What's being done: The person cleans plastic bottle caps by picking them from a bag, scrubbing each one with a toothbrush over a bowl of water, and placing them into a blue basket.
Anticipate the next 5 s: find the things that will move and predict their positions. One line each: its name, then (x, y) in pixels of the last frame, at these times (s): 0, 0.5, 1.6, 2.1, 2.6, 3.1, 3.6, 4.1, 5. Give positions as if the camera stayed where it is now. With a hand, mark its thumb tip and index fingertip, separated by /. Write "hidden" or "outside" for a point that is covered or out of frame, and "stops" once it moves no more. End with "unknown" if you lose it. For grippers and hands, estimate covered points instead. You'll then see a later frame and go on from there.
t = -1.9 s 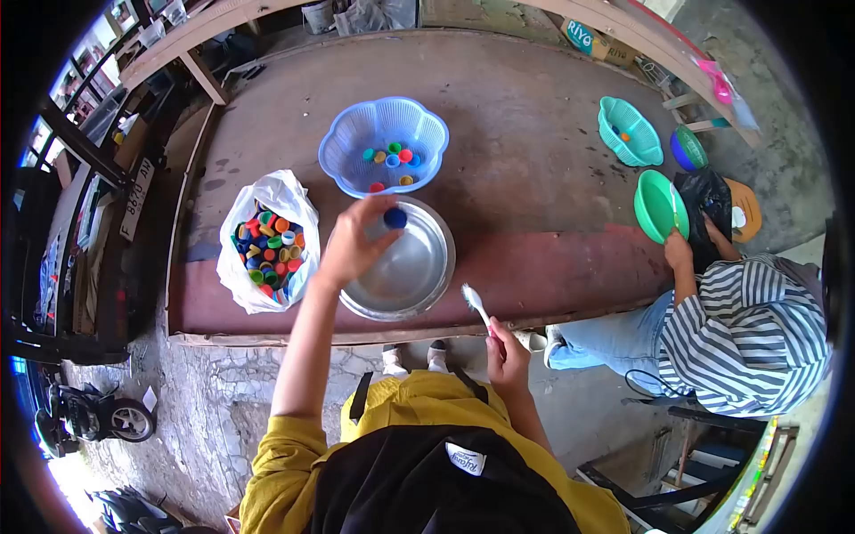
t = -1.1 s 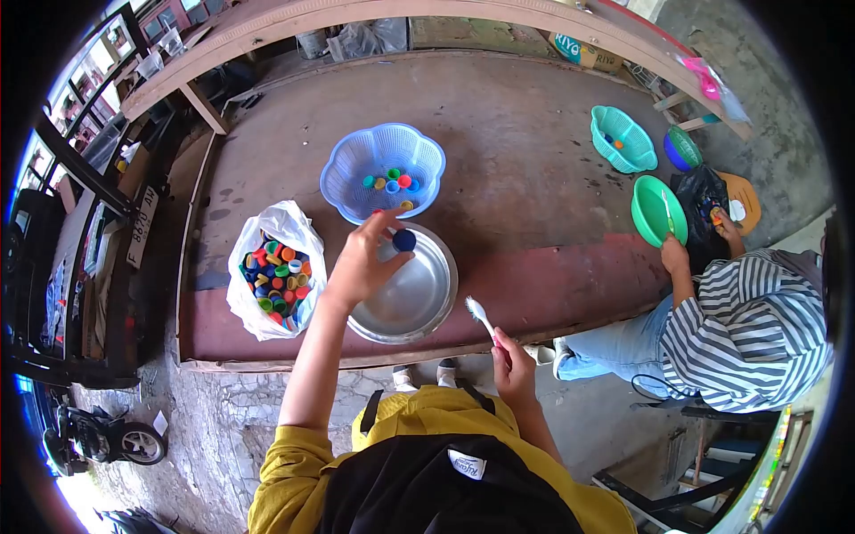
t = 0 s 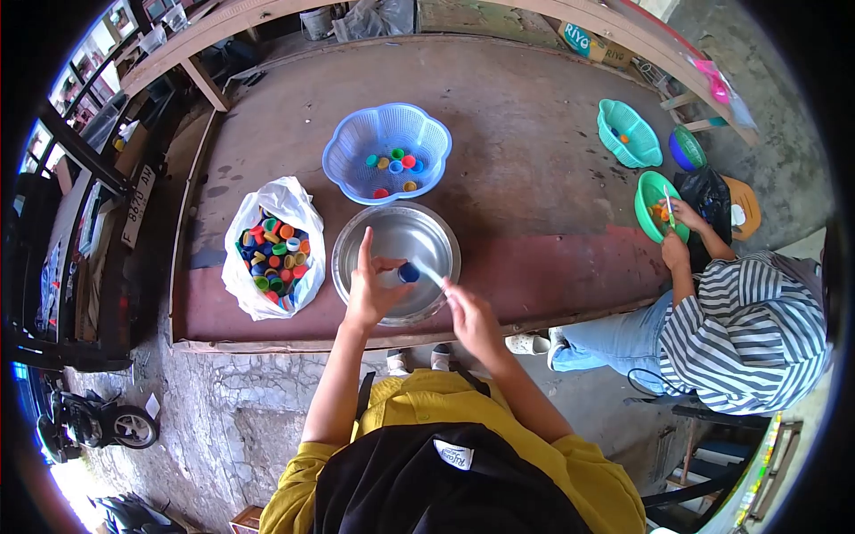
left hand: (411, 285)/(367, 227) (410, 283)/(360, 229) (407, 280)/(355, 229) (407, 279)/(363, 234) (393, 274)/(378, 245) (393, 274)/(384, 247) (401, 273)/(390, 245) (402, 274)/(394, 246) (404, 279)/(391, 249)

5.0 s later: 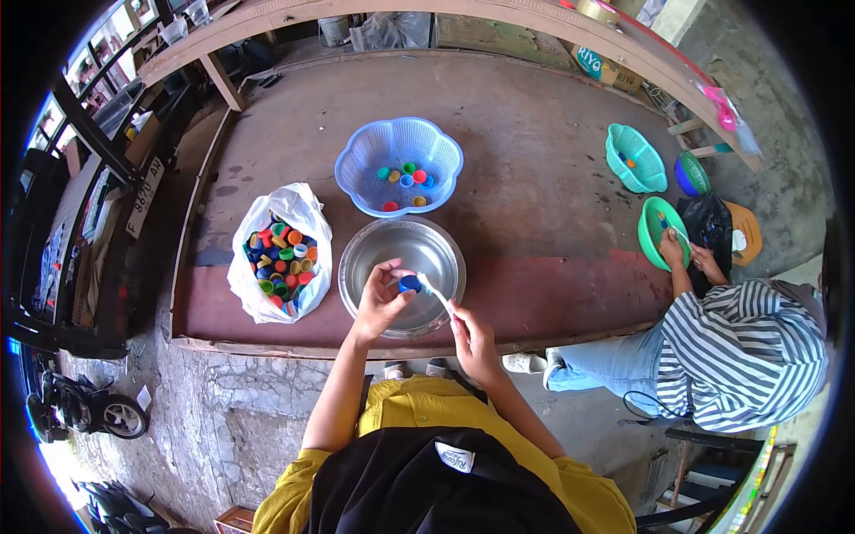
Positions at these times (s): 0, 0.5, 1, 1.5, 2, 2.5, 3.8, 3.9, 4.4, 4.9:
white and pink toothbrush: (440, 296) (445, 284) (447, 282) (450, 280) (448, 274) (448, 268) (433, 283) (429, 279) (424, 280) (419, 281)
dark blue bottle cap: (410, 284) (413, 286) (413, 282) (407, 271) (403, 270) (410, 269) (408, 266) (405, 264) (398, 272) (399, 270)
left hand: (411, 293)/(400, 262) (411, 299)/(412, 278) (406, 292)/(409, 287) (395, 278)/(405, 274) (390, 274)/(407, 267) (400, 270)/(408, 268) (410, 270)/(410, 265) (405, 265)/(408, 263) (383, 261)/(400, 271) (382, 258)/(406, 273)
right hand: (454, 324)/(450, 303) (461, 312)/(453, 287) (455, 306)/(452, 283) (457, 303)/(456, 282) (453, 301)/(452, 276) (461, 292)/(453, 265) (446, 303)/(437, 280) (448, 302)/(438, 281) (436, 297)/(430, 280) (432, 302)/(427, 291)

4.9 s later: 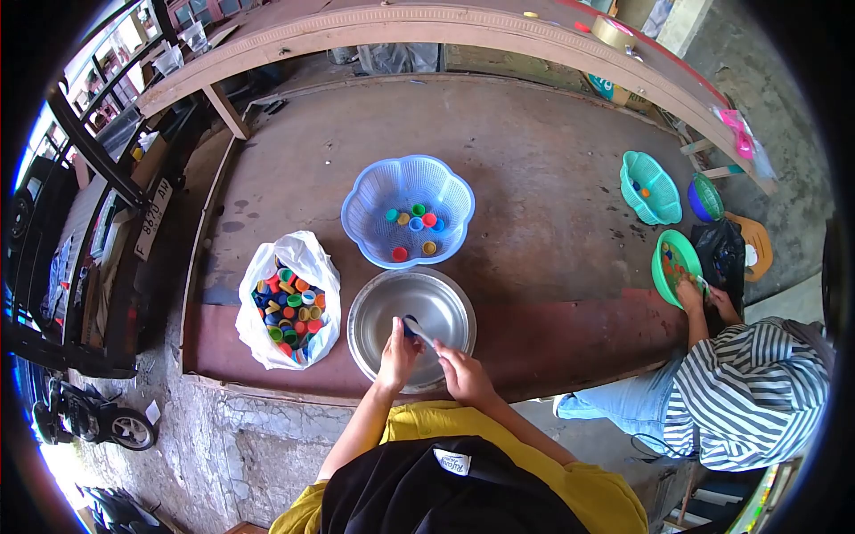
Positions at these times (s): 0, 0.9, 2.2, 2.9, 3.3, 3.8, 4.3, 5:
white and pink toothbrush: (429, 340) (463, 324) (451, 337) (440, 340) (462, 344) (474, 367) (491, 391) (499, 398)
dark blue bottle cap: (409, 326) (414, 331) (421, 285) (399, 240) stops
red bottle cap: (315, 326) (315, 326) (315, 326) (315, 326) (316, 326) (309, 327) (410, 330) (418, 327)
left hand: (391, 317)/(415, 331) (396, 321)/(423, 340) (418, 278)/(416, 286) (305, 326)/(300, 314) (322, 332)/(313, 317) (320, 334)/(303, 323) (412, 342)/(403, 325) (421, 338)/(416, 316)
right hand: (442, 361)/(437, 350) (465, 343)/(464, 319) (463, 356)/(459, 338) (456, 360)/(449, 342) (476, 366)/(472, 349) (485, 392)/(483, 374) (497, 414)/(498, 398) (503, 422)/(506, 404)

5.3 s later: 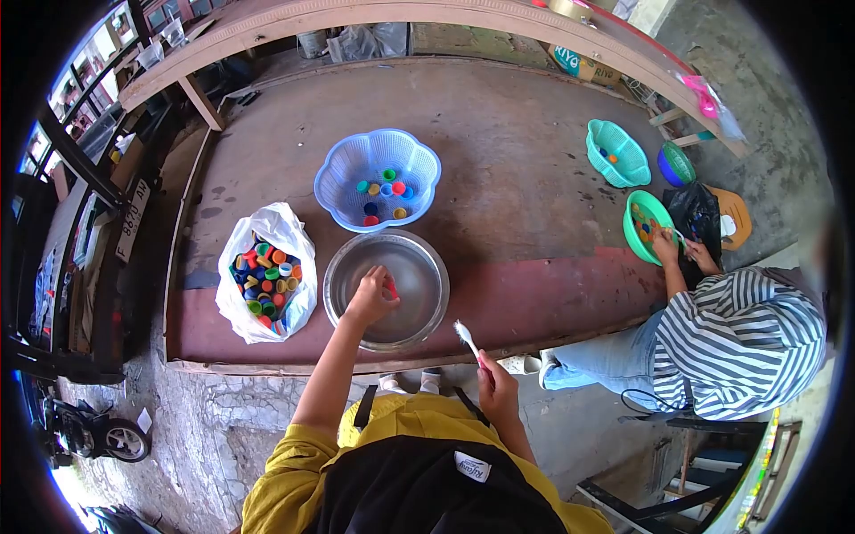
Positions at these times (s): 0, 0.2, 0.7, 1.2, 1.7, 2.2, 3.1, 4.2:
white and pink toothbrush: (474, 348) (473, 348) (465, 345) (464, 346) (464, 347) (461, 345) (407, 323) (418, 319)
red bottle cap: (390, 287) (392, 288) (385, 283) (396, 259) (406, 262) (385, 294) (390, 303) (397, 308)
left hand: (398, 299)/(390, 283) (395, 299)/(390, 281) (389, 293)/(386, 273) (397, 273)/(398, 243) (406, 277)/(405, 243) (388, 296)/(377, 247) (392, 318)/(341, 266) (400, 318)/(348, 266)
right hand: (481, 371)/(482, 353) (481, 371)/(481, 353) (473, 368)/(472, 350) (473, 368)/(472, 350) (474, 372)/(473, 354) (471, 370)/(469, 351) (428, 344)/(414, 324) (438, 338)/(427, 316)

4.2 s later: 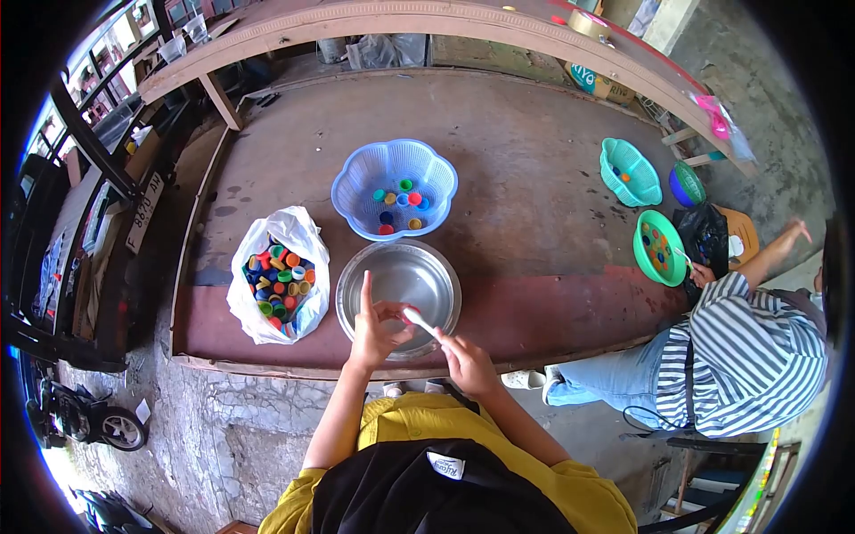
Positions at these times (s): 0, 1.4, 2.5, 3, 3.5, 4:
white and pink toothbrush: (430, 328) (428, 301) (426, 311) (420, 300) (412, 298) (419, 302)
red bottle cap: (410, 316) (406, 283) (402, 295) stops
left hand: (412, 327)/(364, 273) (411, 300)/(382, 258) (398, 301)/(401, 297) (397, 297)/(403, 295) stops
right hand: (449, 348)/(439, 326) (443, 322)/(437, 303) (439, 329)/(432, 316) (435, 320)/(430, 304) (427, 318)/(422, 299) (437, 322)/(430, 308)

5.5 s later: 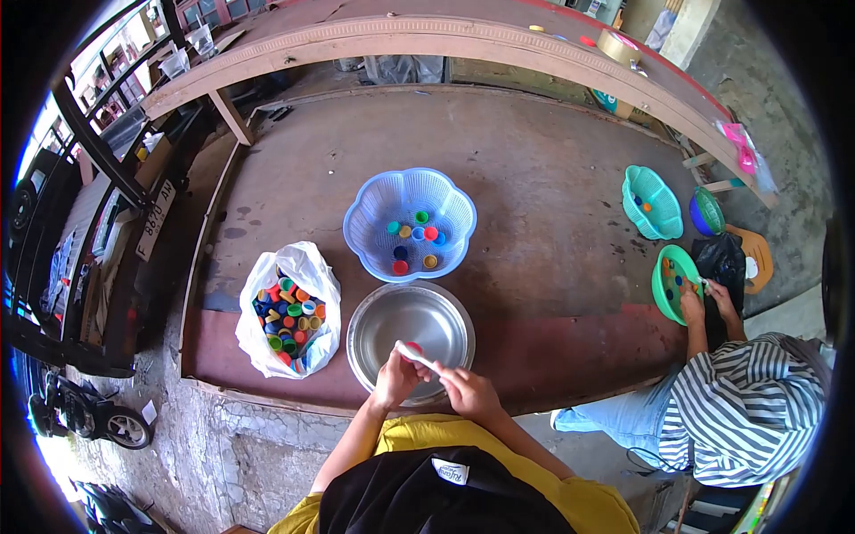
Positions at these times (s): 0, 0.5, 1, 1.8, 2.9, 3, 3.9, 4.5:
white and pink toothbrush: (422, 360) (436, 366) (463, 348) (439, 352) (472, 390) (479, 400) (473, 407) (491, 384)
red bottle cap: (412, 350) (412, 364) (419, 339) (403, 234) stops
yellow bottle cap: (314, 323) (314, 323) (314, 323) (313, 323) (413, 348) (413, 348) (416, 341) (411, 349)
left hand: (396, 340)/(421, 359) (404, 345)/(418, 374) (412, 334)/(422, 340) (309, 328)/(305, 314) (411, 356)/(417, 343) (412, 353)/(419, 343) (424, 350)/(421, 326) (420, 355)/(420, 339)
right hand: (448, 375)/(441, 356) (458, 377)/(446, 360) (469, 362)/(465, 342) (452, 372)/(449, 353) (480, 412)/(482, 394) (483, 420)/(486, 402) (480, 428)/(483, 410) (493, 409)/(499, 390)

